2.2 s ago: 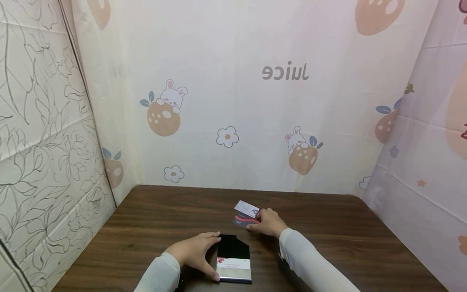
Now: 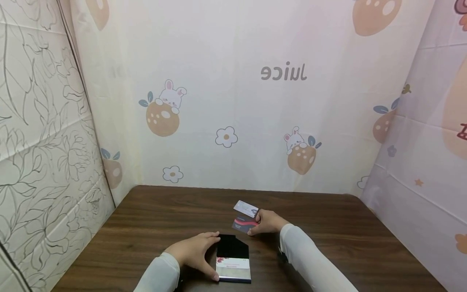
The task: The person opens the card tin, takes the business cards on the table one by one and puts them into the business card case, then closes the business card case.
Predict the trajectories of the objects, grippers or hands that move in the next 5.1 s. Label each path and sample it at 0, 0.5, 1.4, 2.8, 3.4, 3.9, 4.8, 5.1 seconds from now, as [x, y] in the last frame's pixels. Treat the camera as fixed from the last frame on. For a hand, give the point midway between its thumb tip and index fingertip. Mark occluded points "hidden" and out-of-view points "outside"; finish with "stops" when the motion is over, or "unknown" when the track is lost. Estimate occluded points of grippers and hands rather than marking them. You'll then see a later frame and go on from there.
dark business card with red stripe: [244, 225] [246, 223] [249, 222] [233, 246] [233, 256] [233, 258] [233, 263] [233, 264]
right hand: [260, 230] [260, 227] [263, 219] [249, 240] [246, 251] [244, 255] [243, 264] [243, 264]

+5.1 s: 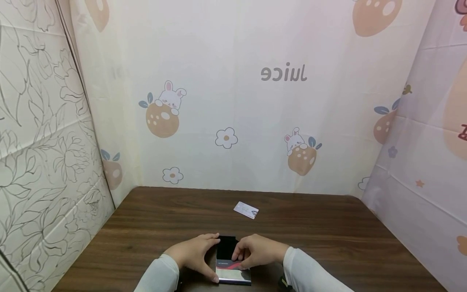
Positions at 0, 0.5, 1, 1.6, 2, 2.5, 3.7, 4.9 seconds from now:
right hand: [244, 266] [246, 256] [256, 237] [259, 220] [259, 214] [256, 212] [255, 216] [259, 208]

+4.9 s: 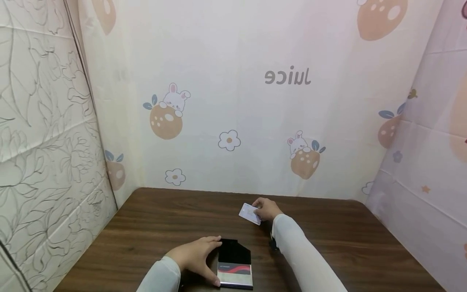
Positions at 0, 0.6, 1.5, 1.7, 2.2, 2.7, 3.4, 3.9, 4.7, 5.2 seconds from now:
white business card with dark logo: [250, 214] [250, 214] [245, 223] [245, 229] [243, 242] [237, 252] [235, 264] [235, 270] stops
right hand: [261, 211] [260, 210] [256, 220] [255, 225] [252, 236] [245, 246] [241, 259] [240, 266] [243, 267] [247, 268]

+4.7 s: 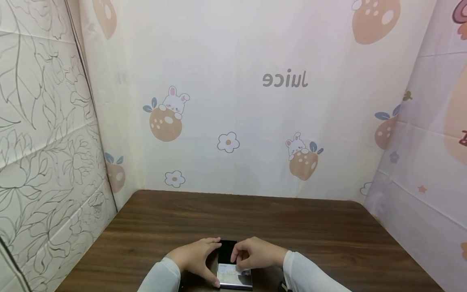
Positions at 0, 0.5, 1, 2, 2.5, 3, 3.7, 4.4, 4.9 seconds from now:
left hand: [228, 266] [228, 266] [228, 265] [227, 255] [228, 257] [232, 245] [232, 247] [229, 262] [231, 272]
right hand: [242, 267] [246, 268] [248, 271] [259, 277] [257, 279] [258, 281] [256, 264] [253, 261] [254, 270]

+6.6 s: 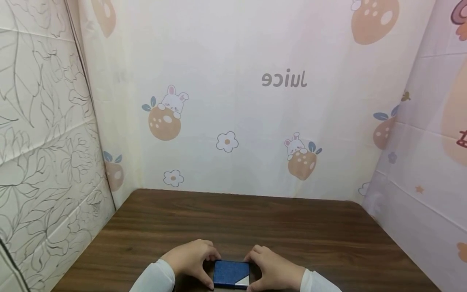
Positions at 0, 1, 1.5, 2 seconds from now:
blue and silver business card case: [231, 274] [242, 261] [244, 256] [245, 254]
left hand: [224, 276] [236, 264] [238, 258] [238, 257]
right hand: [251, 279] [262, 265] [263, 260] [264, 258]

